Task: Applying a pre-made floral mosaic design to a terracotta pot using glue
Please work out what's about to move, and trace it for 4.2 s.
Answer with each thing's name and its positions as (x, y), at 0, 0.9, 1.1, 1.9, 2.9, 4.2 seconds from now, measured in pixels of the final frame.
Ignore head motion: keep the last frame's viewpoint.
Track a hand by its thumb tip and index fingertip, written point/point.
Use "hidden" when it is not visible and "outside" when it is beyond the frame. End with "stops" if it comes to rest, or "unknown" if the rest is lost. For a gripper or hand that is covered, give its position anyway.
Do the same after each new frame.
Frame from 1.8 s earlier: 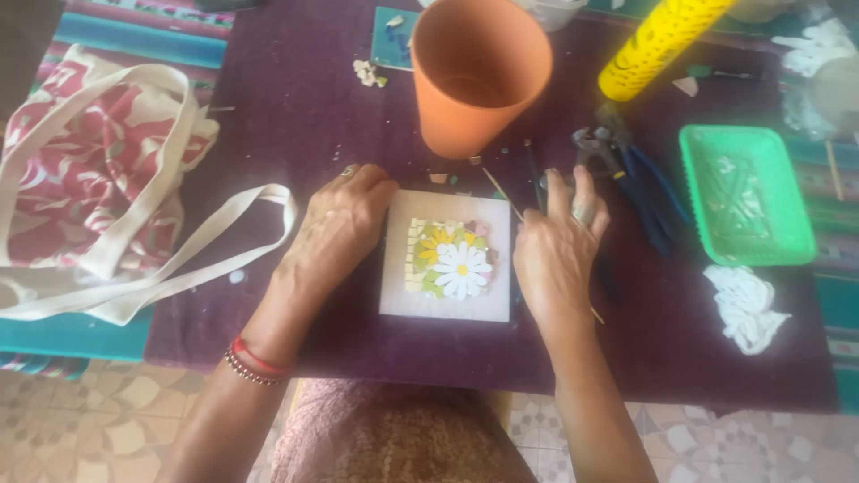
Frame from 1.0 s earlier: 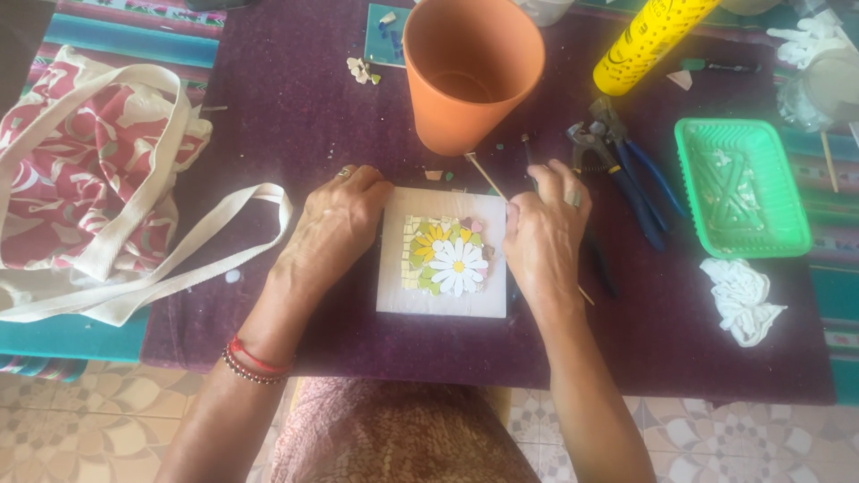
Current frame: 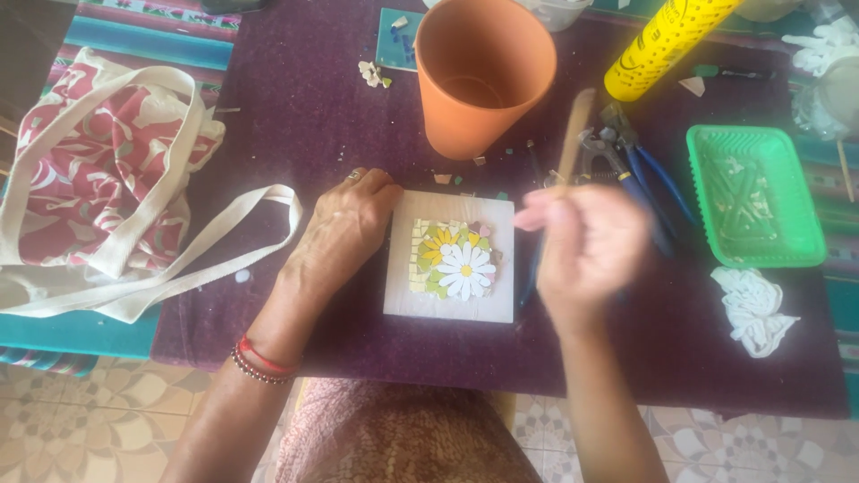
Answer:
thin wooden skewer: (566, 168) (599, 191) (598, 193) (574, 187) (589, 161) (505, 161)
left hand: (386, 195)/(389, 210) (387, 203)/(390, 213) (389, 202)/(390, 215) (391, 199)/(387, 220) (385, 203)/(390, 214) (390, 258)/(388, 217)
right hand: (561, 203)/(545, 198) (556, 202)/(584, 187) (553, 199)/(590, 189) (525, 192)/(560, 185) (574, 172)/(605, 150) (520, 273)/(517, 243)

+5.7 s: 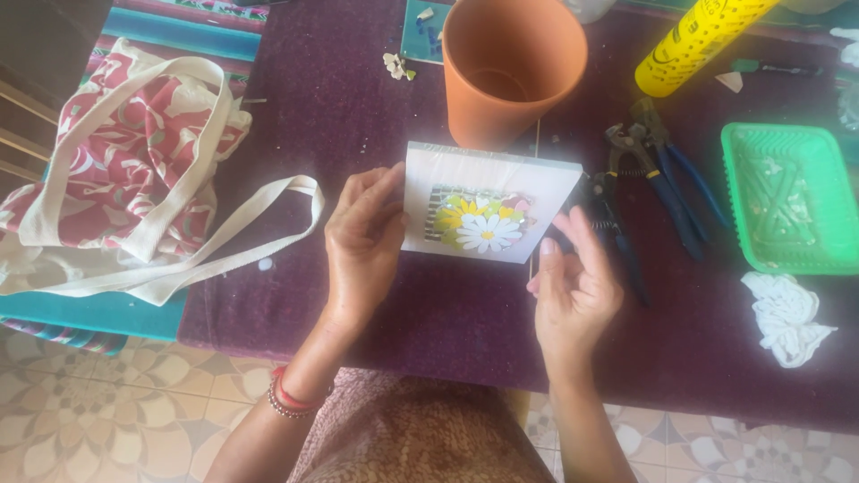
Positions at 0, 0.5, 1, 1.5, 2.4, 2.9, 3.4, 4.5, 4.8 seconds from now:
square white board with taped plastic film: (483, 204) (485, 208) (484, 212) (490, 207) (462, 222) (461, 235) stops
left hand: (402, 218)/(401, 169) (400, 218)/(400, 177) (399, 208)/(403, 186) (398, 203)/(403, 189) (393, 244)/(389, 227) (418, 288)/(397, 253) (408, 298)/(394, 268) (470, 178)/(459, 190) (474, 172)/(470, 178)
right hand: (552, 247)/(579, 212) (572, 214)/(577, 184) (562, 220)/(572, 191) (562, 220)/(570, 211) (521, 272)/(512, 273) (531, 282)/(517, 279) (526, 291)/(515, 290) (443, 298)/(456, 266) (441, 299)/(458, 267)

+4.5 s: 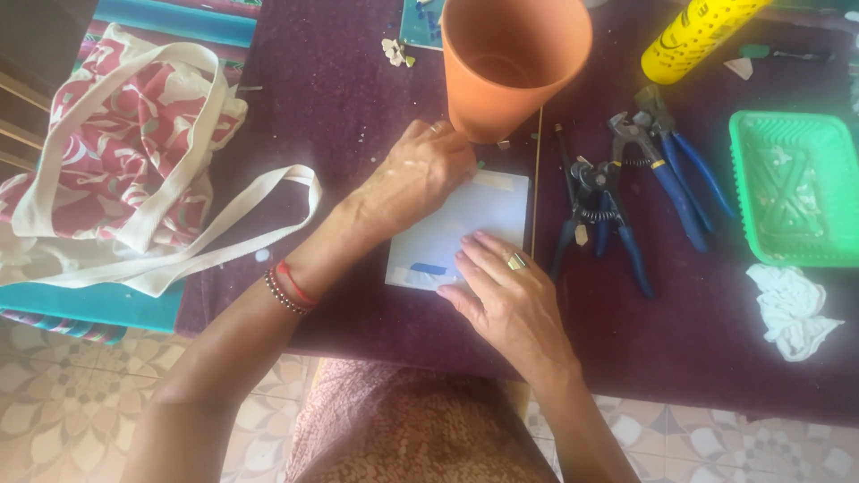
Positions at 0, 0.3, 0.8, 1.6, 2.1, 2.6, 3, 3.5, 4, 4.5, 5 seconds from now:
left hand: (468, 167)/(457, 180) (472, 160)/(468, 167) (476, 135)/(466, 145) (447, 232)/(441, 237) (452, 289)/(451, 278) (449, 273)/(451, 277) (448, 278)/(455, 271) (403, 274)/(416, 263) (428, 281)/(419, 286) (428, 288)/(431, 283) (426, 305)/(429, 298)
right hand: (440, 289)/(453, 256) (438, 290)/(455, 258) (437, 292)/(454, 260) (512, 264)/(523, 202) (510, 265)/(514, 204) (509, 264)/(507, 205) (498, 268)/(502, 206) (491, 268)/(501, 209) (487, 269)/(495, 213) (472, 268)/(466, 259) (475, 267)/(466, 256)

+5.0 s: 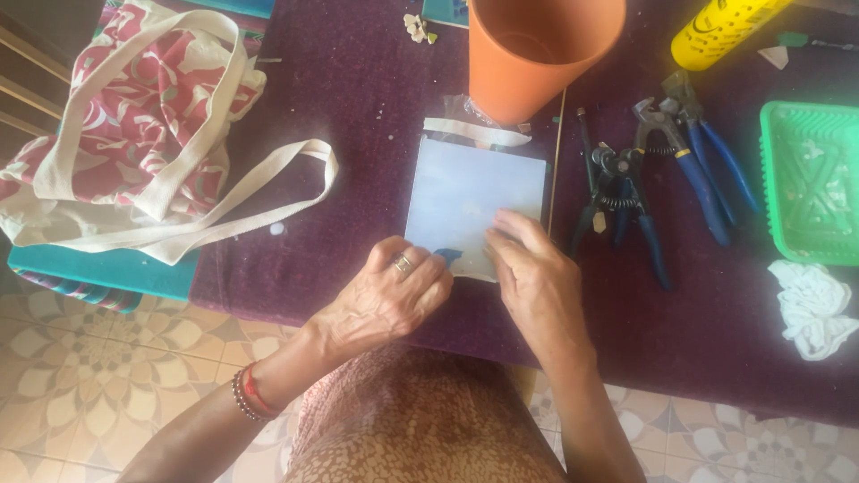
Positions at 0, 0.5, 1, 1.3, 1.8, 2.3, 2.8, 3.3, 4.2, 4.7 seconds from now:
square white board with taped plastic film: (475, 211) (475, 211) (475, 211) (475, 211) (475, 211) (475, 211) (475, 211) (475, 211) (474, 191) (472, 168)
left hand: (441, 283)/(443, 277) (424, 295)/(445, 283) (444, 259)/(427, 259) (439, 264)/(432, 267) (430, 302)/(421, 303) (406, 243)/(409, 236) (472, 138)/(454, 106) (468, 143)/(470, 140) (454, 75)/(478, 90) (424, 87)/(455, 118)
right hand: (491, 248)/(482, 236) (490, 247)/(481, 238) (489, 248)/(479, 241) (487, 247)/(481, 240) (487, 247)/(481, 238) (489, 248)/(483, 241) (468, 294)/(461, 274) (467, 275)/(451, 257) (468, 264)/(467, 259) (532, 248)/(522, 228)

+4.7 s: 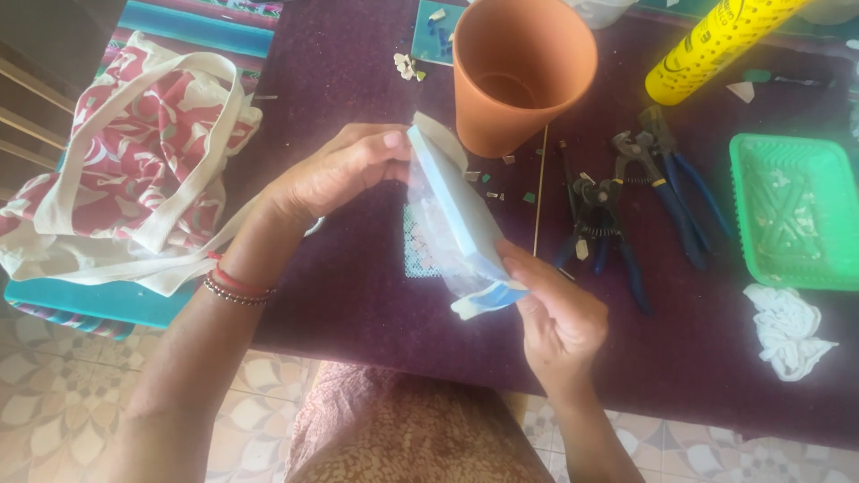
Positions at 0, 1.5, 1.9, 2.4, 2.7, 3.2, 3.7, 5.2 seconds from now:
square white board with taped plastic film: (456, 208) (434, 211) (425, 209) (330, 102) (326, 96) (319, 101) (303, 97) (320, 105)
floral mosaic on mesh: (421, 244) (421, 244) (421, 244) (421, 244) (421, 244) (421, 244) (421, 244) (444, 235)
left hand: (410, 137)/(441, 160) (390, 176)/(397, 163) (369, 183)/(383, 164) (262, 95)/(269, 103) (266, 94)/(269, 104) (265, 100)/(262, 113) (255, 120)/(256, 88) (436, 250)/(415, 207)
right hand: (514, 284)/(504, 265) (545, 253)/(574, 213) (532, 267)/(548, 230) (522, 277)/(538, 239) (474, 276)/(475, 240) (451, 269)/(441, 234) (311, 161)/(291, 92) (464, 250)/(470, 190)

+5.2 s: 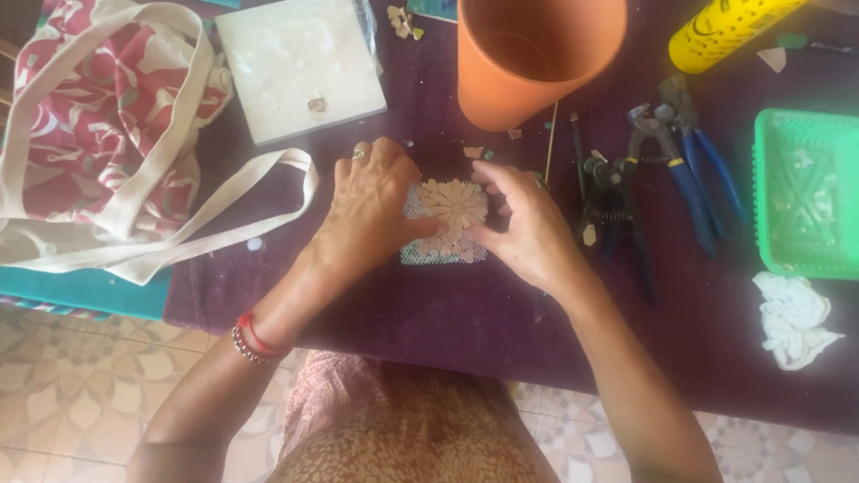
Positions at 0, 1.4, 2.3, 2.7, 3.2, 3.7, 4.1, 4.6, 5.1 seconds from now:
floral mosaic on mesh: (446, 221) (475, 177) (495, 211) (492, 221) (492, 237) (501, 200) (511, 217) (515, 314) (442, 253)
terracotta pot: (534, 50) (534, 50) (534, 50) (534, 50) (534, 50) (539, 27) (530, 48) (474, 184) (464, 208)
left hand: (436, 232)/(413, 184) (453, 178)/(456, 169) (438, 273)/(395, 143) (424, 128)/(408, 79) (512, 137)/(440, 16) (531, 117)/(443, 17) outside/(535, 62) (457, 226)/(390, 117) (424, 254)/(340, 168)
right hand: (466, 234)/(474, 168) (537, 170)/(486, 191) (615, 166)/(498, 143) (592, 171)/(498, 152) (590, 182)/(490, 174) (614, 138)/(498, 103) (601, 145)/(524, 111) (556, 222)/(528, 180) (505, 215)/(510, 163)

